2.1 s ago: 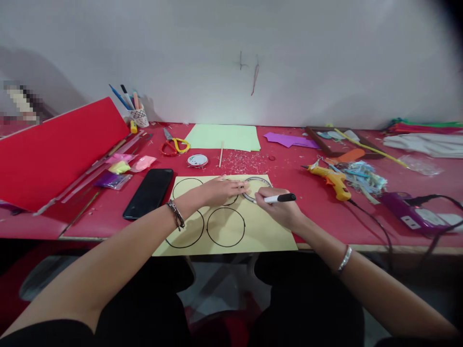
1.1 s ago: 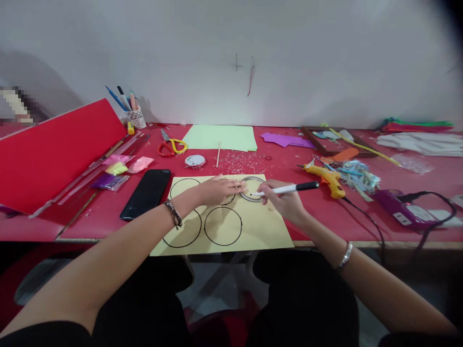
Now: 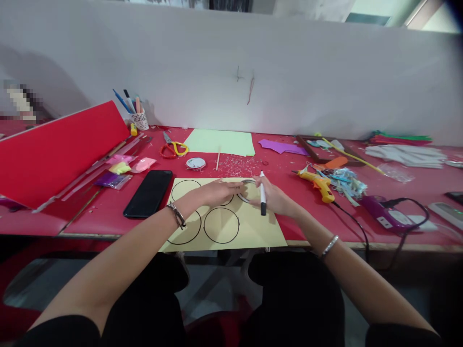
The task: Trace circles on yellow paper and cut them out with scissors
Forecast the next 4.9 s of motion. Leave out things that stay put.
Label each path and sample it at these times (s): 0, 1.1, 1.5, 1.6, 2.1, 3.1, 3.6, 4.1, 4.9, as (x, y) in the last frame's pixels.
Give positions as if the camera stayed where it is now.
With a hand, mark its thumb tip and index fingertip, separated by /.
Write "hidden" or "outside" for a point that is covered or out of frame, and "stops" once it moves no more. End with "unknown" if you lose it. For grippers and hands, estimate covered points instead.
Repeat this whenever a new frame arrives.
white marker pen: (263, 193) (267, 218) (266, 217) (268, 219) (288, 206) (243, 178) (236, 181) (237, 181) (286, 186)
black marker cap: (263, 208) (268, 241) (267, 238) (270, 238) (294, 221) (250, 159) (235, 162) (238, 161) (302, 178)
silver ring template: (250, 191) (254, 213) (253, 211) (253, 211) (255, 211) (253, 210) stops
right hand: (250, 199)/(255, 189) (254, 229)/(259, 212) (253, 228)/(260, 211) (254, 230)/(261, 211) (272, 204)/(279, 200) (232, 185)/(236, 189) (226, 189)/(233, 194) (229, 188)/(236, 191) (265, 189)/(273, 194)

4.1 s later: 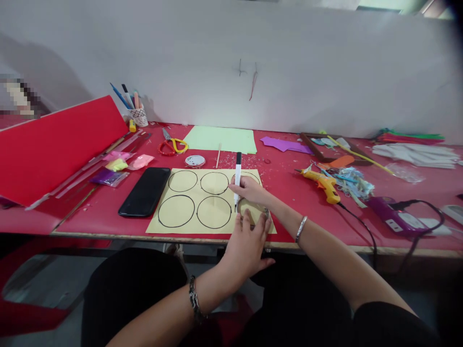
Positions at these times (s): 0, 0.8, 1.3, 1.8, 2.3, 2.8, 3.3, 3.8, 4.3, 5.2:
white marker pen: (237, 179) (289, 185) (306, 211) (309, 217) (309, 224) (303, 237) (294, 247) (328, 203) (239, 175) (325, 197)
black marker cap: (239, 158) (307, 177) (332, 209) (335, 217) (336, 228) (332, 243) (320, 258) (373, 205) (248, 154) (361, 199)
left hand: (276, 261)/(270, 219) (277, 263)/(271, 219) (275, 263)/(271, 219) (272, 270)/(265, 219) (269, 267)/(267, 220) (276, 245)/(267, 222) (280, 260)/(266, 223) (277, 269)/(267, 222) (282, 270)/(266, 222) (269, 233)/(267, 225)
right hand: (229, 186)/(236, 190) (266, 188)/(275, 194) (279, 204)/(289, 213) (282, 208)/(291, 217) (281, 213)/(292, 222) (274, 223)/(283, 235) (265, 230)/(272, 240) (295, 191)/(300, 203) (223, 189)/(232, 191) (300, 185)/(298, 194)

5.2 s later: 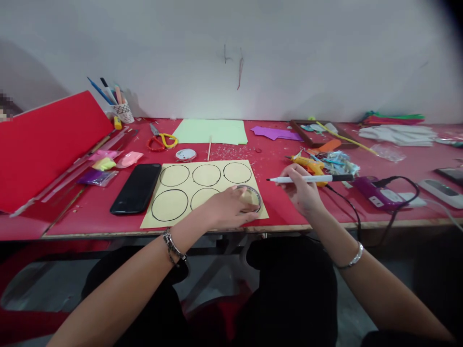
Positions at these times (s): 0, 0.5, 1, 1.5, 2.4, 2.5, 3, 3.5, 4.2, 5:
white marker pen: (311, 179) (325, 208) (283, 228) (259, 208) (235, 215) (232, 216) (273, 215) (307, 217) (281, 206) (226, 211)
black marker cap: (343, 177) (363, 215) (323, 249) (283, 214) (241, 225) (237, 226) (294, 214) (314, 245) (283, 239) (223, 257)
silver ring template: (247, 199) (247, 200) (246, 200) (244, 197) (246, 198) (245, 199) (245, 201) (244, 201) (258, 184) (182, 200)
left hand: (260, 217)/(259, 211) (235, 206)/(255, 201) (234, 201)/(251, 191) (232, 198)/(250, 192) (232, 197)/(249, 194) (232, 198)/(249, 194) (232, 199)/(249, 192) (233, 199)/(248, 189) (204, 228)/(214, 220) (175, 198)/(177, 190)
right hand: (287, 170)/(286, 179) (301, 193)/(298, 202) (261, 214)/(260, 217) (239, 205)/(232, 204) unknown

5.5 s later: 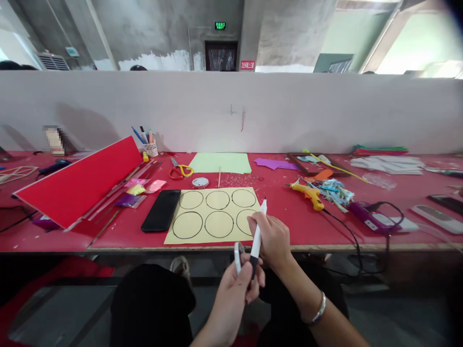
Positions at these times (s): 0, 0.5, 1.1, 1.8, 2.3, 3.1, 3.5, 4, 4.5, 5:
white marker pen: (258, 234) (294, 206) (298, 245) (270, 246) (244, 250) (210, 239) (137, 204) (144, 208) (144, 205) (145, 202)
black marker cap: (252, 267) (247, 281) (245, 275) hidden hidden hidden hidden (132, 221) (132, 219) (134, 215)
silver ring template: (238, 259) (234, 275) (219, 266) (236, 265) (209, 252) (183, 248) (115, 214) (122, 211) stops
red and yellow scissors: (180, 169) (180, 169) (180, 169) (180, 169) (180, 169) (180, 169) (180, 169) (180, 169) (183, 169) (223, 146)
left hand: (252, 257)/(262, 265) (251, 290)/(259, 309) (248, 282)/(255, 268) (252, 273)/(258, 284) (222, 250)/(231, 260) (179, 245)/(194, 247) (130, 211)/(130, 209) (134, 213)/(124, 207) (133, 211)/(126, 203) (201, 253)/(212, 229)
right hand: (248, 218)/(250, 228) (290, 191)/(271, 210) (299, 222)/(275, 259) (248, 235)/(251, 264) (264, 233)/(250, 249) (232, 225)/(224, 229) (205, 176)/(203, 182) unknown

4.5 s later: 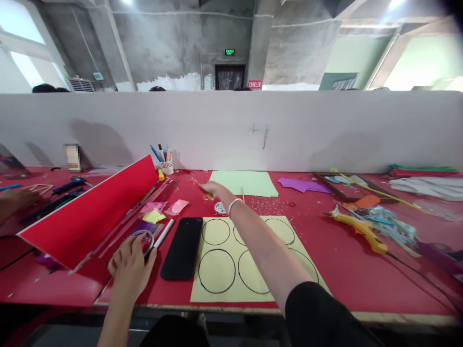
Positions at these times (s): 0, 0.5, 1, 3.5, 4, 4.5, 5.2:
yellow paper with circles: (250, 255) (250, 255) (262, 230) hidden hidden (252, 202) (275, 205)
red and yellow scissors: (205, 191) (282, 178) (387, 223) (287, 284) (293, 265) (324, 242) (364, 235)
left hand: (151, 246)/(143, 235) (239, 315)/(251, 277) (240, 249)/(242, 235) unknown
right hand: (195, 185)/(196, 184) (277, 204)/(281, 205) (382, 227)/(364, 245) (275, 315)/(270, 280) (284, 282)/(288, 277) (298, 246)/(298, 243) (324, 236)/(320, 229)

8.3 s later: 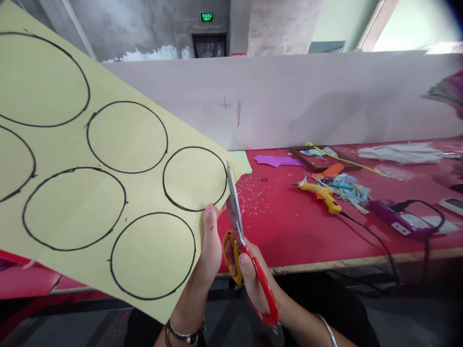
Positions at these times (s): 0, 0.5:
yellow paper with circles: (109, 173) (113, 182)
right hand: (236, 252)/(228, 258) (240, 252)/(233, 266)

